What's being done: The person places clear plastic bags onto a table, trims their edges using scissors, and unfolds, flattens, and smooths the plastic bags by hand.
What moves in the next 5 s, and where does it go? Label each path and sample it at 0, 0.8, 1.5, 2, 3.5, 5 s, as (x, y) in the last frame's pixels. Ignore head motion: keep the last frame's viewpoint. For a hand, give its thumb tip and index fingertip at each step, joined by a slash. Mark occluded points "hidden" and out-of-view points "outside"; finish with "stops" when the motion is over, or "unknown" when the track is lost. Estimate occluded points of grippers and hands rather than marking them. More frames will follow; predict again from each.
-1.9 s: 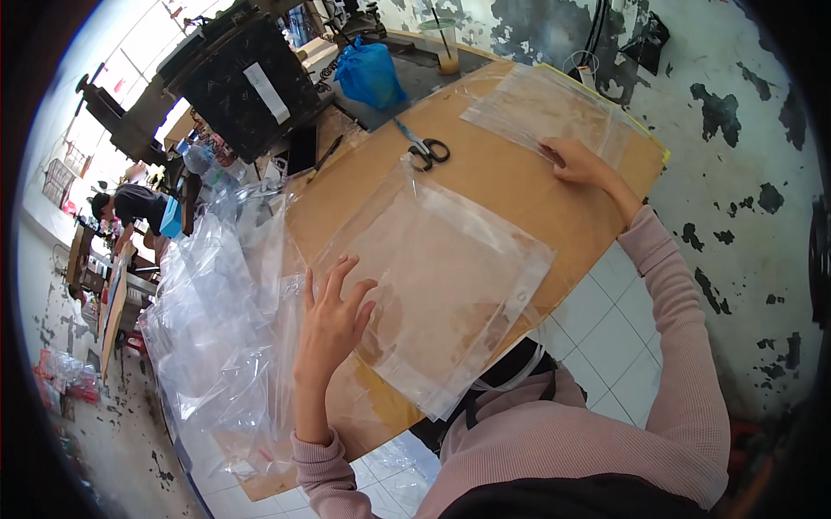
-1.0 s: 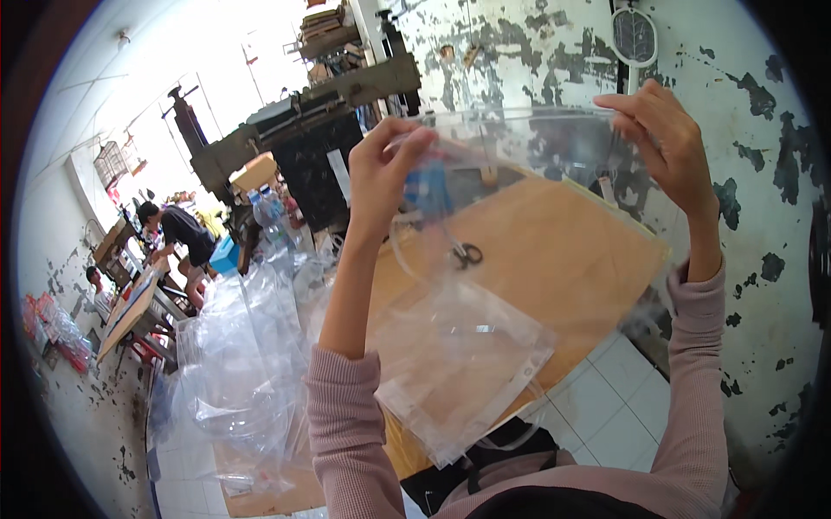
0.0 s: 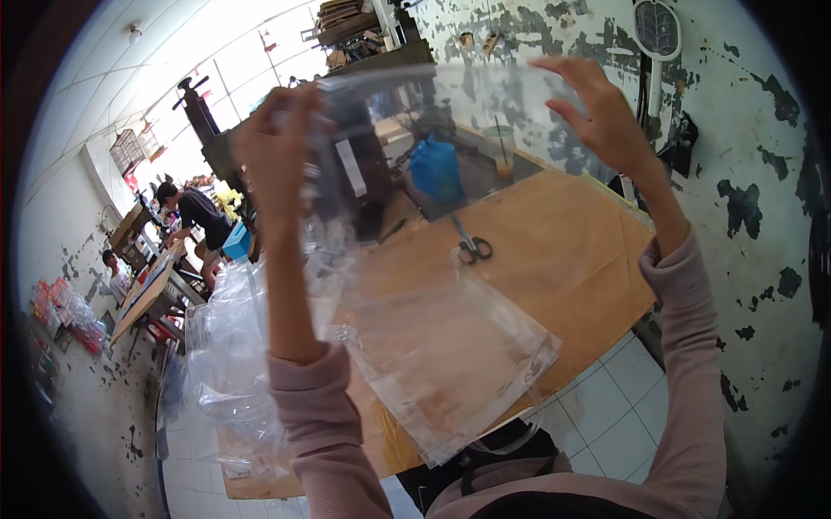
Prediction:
clear plastic bag with handles: (448, 195) (341, 411) (348, 413) stops
black and yellow scissors: (467, 243) (496, 238) (512, 434) (500, 450) (504, 452) (504, 443)
left hand: (297, 86)/(300, 94) (464, 446)/(449, 428) (487, 455)/(451, 454) (480, 458)/(449, 454) (486, 454)/(442, 442) (464, 450)/(453, 447)
right hand: (550, 103)/(540, 71) (499, 236)/(500, 226) (512, 460)/(506, 449) (500, 470)/(492, 465) (495, 476)/(499, 454) (489, 469)/(500, 446)

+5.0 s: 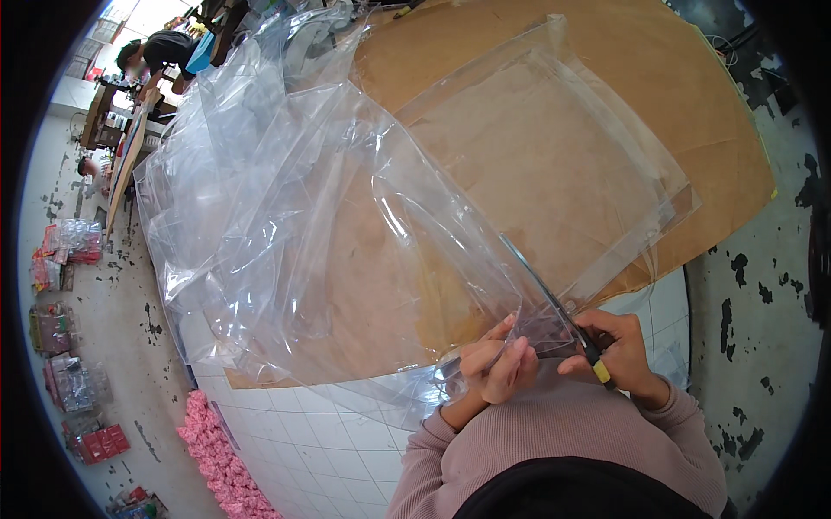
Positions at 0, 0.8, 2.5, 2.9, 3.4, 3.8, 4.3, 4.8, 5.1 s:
black and yellow scissors: (569, 323) (560, 316) (553, 307) (555, 309) (533, 289) (537, 284) (539, 288) (537, 281) (539, 278)
left hand: (529, 336)/(521, 336) (534, 340)/(526, 342) (533, 351)/(526, 352) (529, 349)/(524, 352) (531, 348)/(529, 348) (530, 351)/(529, 351) stops
right hand: (556, 372)/(570, 334) (558, 356)/(559, 325) (551, 341)/(556, 319) (555, 339)/(552, 316) (532, 323)/(534, 294) (535, 317)/(541, 297) (539, 319)/(538, 290) (532, 314)/(537, 293) (533, 314)/(541, 291)

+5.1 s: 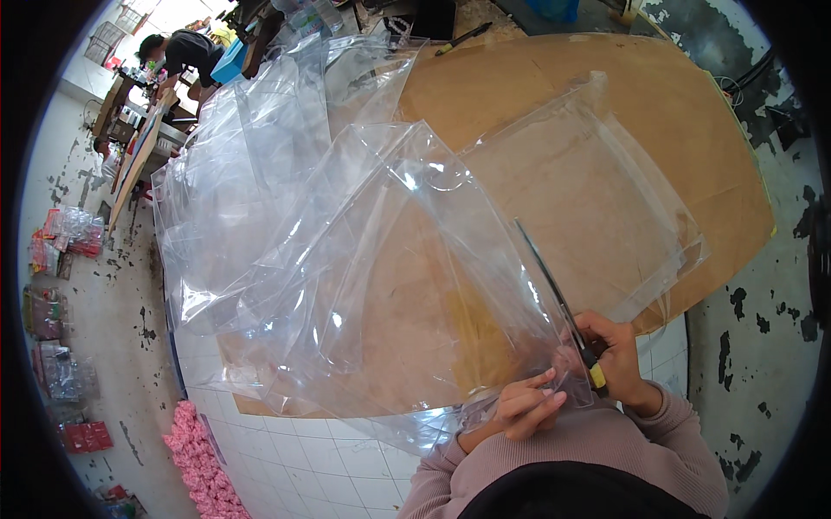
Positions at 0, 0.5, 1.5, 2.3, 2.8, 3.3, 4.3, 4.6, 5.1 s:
clear plastic bag with handles: (413, 285) (413, 286) (410, 288) (408, 289) (379, 306) (349, 325) (692, 151) (712, 136) (713, 129)
black and yellow scissors: (571, 323) (575, 328) (583, 319) (562, 311) (564, 113) (488, 68) stops
left hand: (554, 390)/(558, 390) (553, 388)/(558, 390) (553, 390)/(556, 390) (554, 389)/(557, 390) (552, 352)/(564, 336) (512, 384)/(519, 372) (620, 397)/(650, 386) (583, 350)/(610, 317) (565, 359)/(594, 304)
right hand: (559, 354)/(567, 333) (567, 356)/(568, 333) (572, 348)/(575, 327) (552, 329)/(555, 310) (586, 138)/(579, 107) (484, 178)/(495, 197) (739, 135)/(725, 114) (730, 102)/(733, 82) (652, 124)/(652, 98)

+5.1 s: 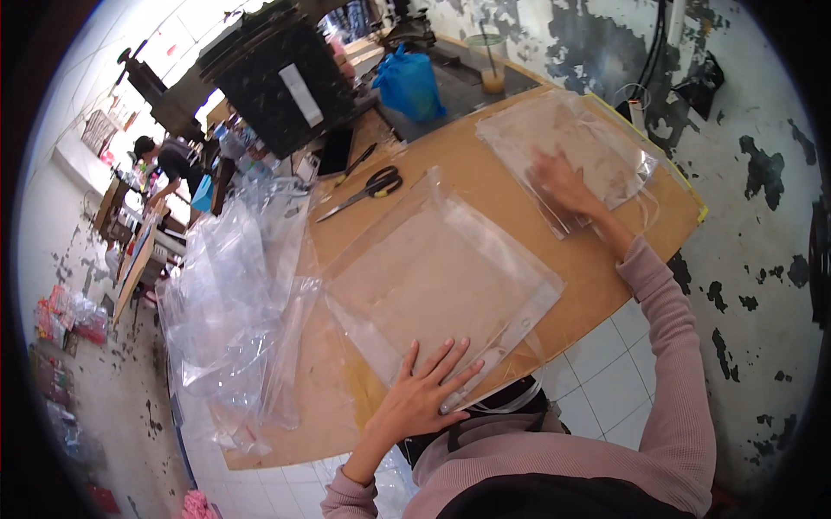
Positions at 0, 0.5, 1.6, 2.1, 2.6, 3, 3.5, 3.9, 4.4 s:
clear plastic bag with handles: (441, 288) (441, 288) (409, 288) (402, 311) (424, 307) (418, 259) (443, 274) (434, 265) (399, 280)
left hand: (469, 410)/(480, 359) (373, 379)/(354, 347) (284, 266)/(293, 246) (293, 273)/(296, 267) (323, 261)/(316, 255) (451, 339)/(433, 305) (485, 356)/(482, 342) (482, 335)/(475, 323) (406, 341)/(388, 328)
right hand: (535, 179)/(533, 153) (548, 173)/(543, 167) (477, 182)/(469, 175) (534, 145)/(507, 169) (513, 183)/(514, 158) (577, 288)/(574, 278) (491, 356)/(478, 338) (377, 255)/(368, 254) (348, 275)/(341, 267)

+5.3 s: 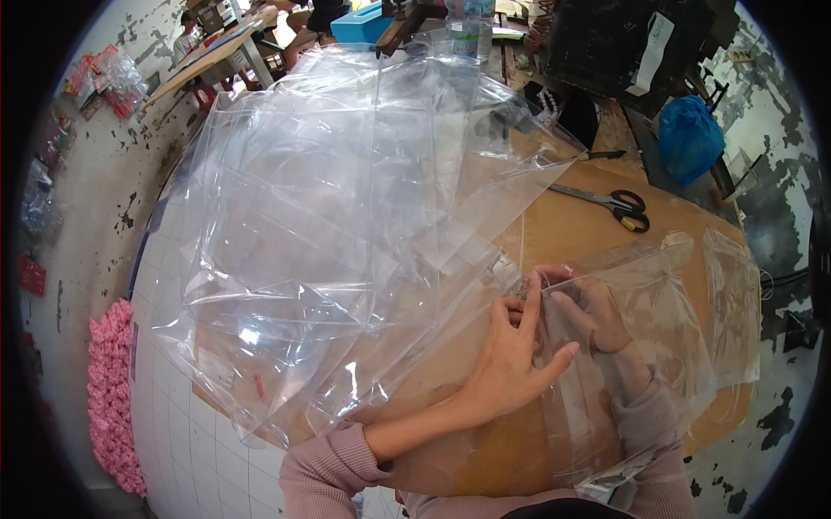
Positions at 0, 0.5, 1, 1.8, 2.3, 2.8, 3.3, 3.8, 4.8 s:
clear plastic bag with handles: (621, 357) (624, 358) (628, 372) (635, 389) (631, 387) (630, 387) (626, 379) (625, 385) (627, 378)
left hand: (567, 347)/(533, 281) (573, 345)/(542, 283) (539, 287)/(531, 280) (566, 305)/(553, 306) (559, 294)/(552, 290) (567, 282)/(551, 283) (571, 274)/(554, 281) (581, 294)/(560, 278) (582, 289)/(570, 282)
right hand: (556, 296)/(548, 272) (556, 301)/(544, 266) (564, 333)/(556, 295) (710, 452)/(705, 441) (532, 465)/(567, 417) (531, 462)/(560, 421) unknown

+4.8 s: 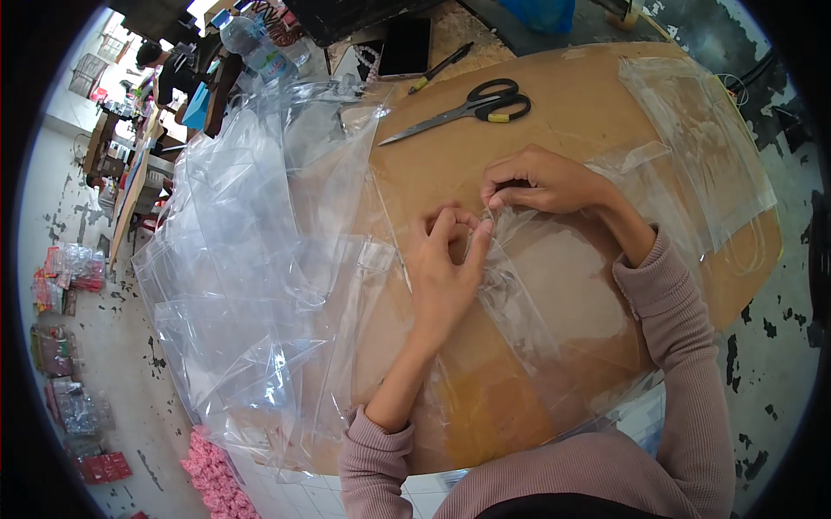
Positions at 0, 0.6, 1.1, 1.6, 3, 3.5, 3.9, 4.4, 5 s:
clear plastic bag with handles: (591, 285) (585, 281) (586, 287) (587, 293) (541, 295) (545, 306) (568, 306) (539, 308) (530, 318)
left hand: (479, 220)/(465, 219) (467, 222)/(463, 228) (440, 217)/(438, 218) (483, 244)/(449, 201) (497, 278)/(487, 222) (592, 223)/(601, 175) (607, 398)/(640, 345) (623, 348)/(647, 315) (630, 373)/(661, 334)
right hand: (495, 201)/(496, 197) (486, 209)/(490, 205) (475, 215)/(472, 193) (502, 279)/(492, 235) (576, 149)/(572, 158) (581, 162)/(570, 154) (694, 284)/(684, 258) (656, 344)/(663, 322) (562, 202)/(558, 140)

